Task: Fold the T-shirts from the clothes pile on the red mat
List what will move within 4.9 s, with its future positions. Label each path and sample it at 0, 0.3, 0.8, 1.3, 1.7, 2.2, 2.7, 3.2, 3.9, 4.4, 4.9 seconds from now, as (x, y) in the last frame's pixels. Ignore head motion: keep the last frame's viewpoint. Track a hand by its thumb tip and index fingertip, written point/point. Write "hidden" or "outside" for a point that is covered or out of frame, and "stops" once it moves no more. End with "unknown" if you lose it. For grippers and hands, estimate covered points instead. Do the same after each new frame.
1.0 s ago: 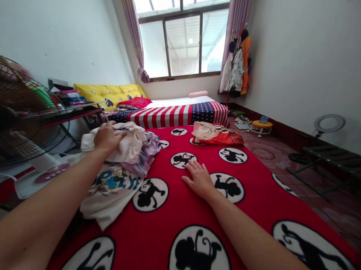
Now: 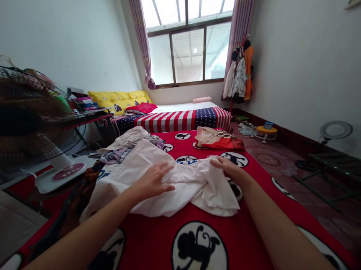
white T-shirt with blue Chinese text: (176, 182) (176, 181) (210, 189) (180, 191) (162, 201) (172, 201) (182, 208) (202, 208) (185, 209) (182, 170) (178, 203)
left hand: (173, 189)/(174, 168) (172, 181)/(177, 162) (195, 192)/(193, 178) (154, 149)/(153, 154) (148, 155)/(146, 160) (138, 191)/(141, 190) (158, 200)/(156, 179) (180, 202)/(180, 198) (157, 139)/(154, 138) (119, 127)/(117, 122) (130, 145)/(124, 139)
right hand: (209, 161)/(206, 161) (211, 171)/(207, 163) (254, 125)/(253, 117) unknown

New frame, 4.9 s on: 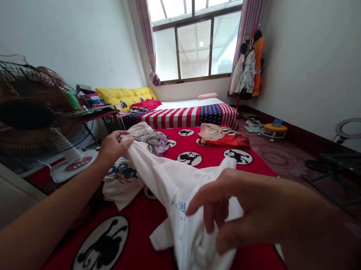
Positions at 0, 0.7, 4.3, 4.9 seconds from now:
white T-shirt with blue Chinese text: (179, 197) (187, 203) hidden (194, 207)
left hand: (134, 140)/(129, 133) (163, 176)/(168, 166) unknown
right hand: (216, 227)/(197, 203) (198, 174)/(202, 169) (237, 162)/(229, 152) (225, 149)/(228, 151)

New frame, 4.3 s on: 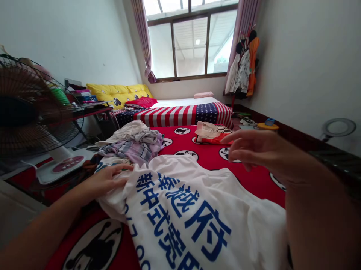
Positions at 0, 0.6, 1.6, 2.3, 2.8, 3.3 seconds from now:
white T-shirt with blue Chinese text: hidden (190, 206) (202, 210) (183, 202) (186, 207) (185, 191)
right hand: (233, 161)/(226, 151) (221, 147)/(224, 149) (242, 193)/(230, 179) (203, 165)/(206, 154) (207, 174)/(208, 174) (219, 139)/(219, 136)

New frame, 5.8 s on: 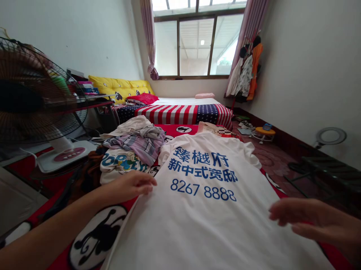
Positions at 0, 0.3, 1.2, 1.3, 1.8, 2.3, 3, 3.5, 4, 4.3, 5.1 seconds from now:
white T-shirt with blue Chinese text: (203, 199) (201, 195) (200, 187) (200, 187) (200, 187) (207, 192) (203, 182) (194, 175) (195, 175) (196, 174) (207, 185)
left hand: (154, 187)/(157, 187) (164, 153)/(164, 148) (189, 143)/(193, 140) (196, 152)/(196, 147) (190, 154)/(185, 147) (190, 154)/(185, 147) (190, 154)/(185, 147) (190, 154)/(185, 146) (185, 152)/(174, 142) (180, 150)/(171, 141) (186, 152)/(181, 144)
right hand: (274, 222)/(262, 216) (202, 177)/(196, 173) (196, 172)/(191, 171) (196, 173)/(191, 171) (199, 165)/(198, 162) (246, 152)/(246, 146) (214, 135)/(210, 134) (176, 138)/(177, 137) unknown

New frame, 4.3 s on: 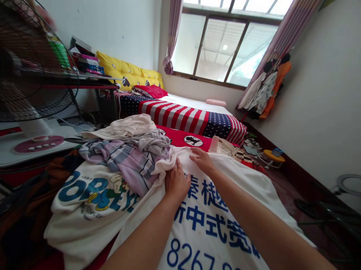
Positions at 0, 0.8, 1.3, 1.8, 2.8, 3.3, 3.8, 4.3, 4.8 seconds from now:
white T-shirt with blue Chinese text: (206, 221) (211, 225) (210, 238) (210, 238) (206, 250) (209, 256) stops
left hand: (188, 174)/(177, 158) (195, 179)/(189, 165) (195, 179)/(190, 165) (196, 188)/(190, 171) (123, 249)/(138, 226) (95, 266)/(107, 244) (148, 265)/(153, 248) (234, 232)/(226, 204) (236, 232)/(226, 203)
right hand: (192, 155)/(192, 148) (243, 166)/(248, 170) (260, 206)/(261, 190) (273, 245)/(266, 221) outside unknown

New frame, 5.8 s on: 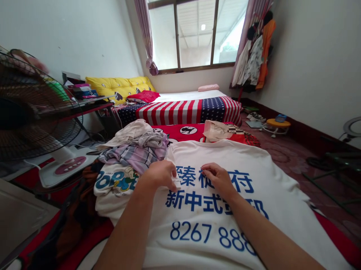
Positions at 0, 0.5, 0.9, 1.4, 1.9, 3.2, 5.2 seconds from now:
white T-shirt with blue Chinese text: (212, 211) (211, 211) (210, 208) (209, 210) (218, 212) (219, 192) (222, 235)
left hand: (177, 192)/(175, 179) (173, 171)/(174, 171) (146, 138)/(142, 139) (136, 137)/(133, 138) (214, 187)/(219, 187) (215, 190)/(216, 190) outside
right hand: (204, 170)/(202, 170) (204, 172)/(201, 171) (204, 172)/(200, 172) (204, 172)/(200, 172) (214, 163)/(213, 160) (188, 138)/(190, 141) outside

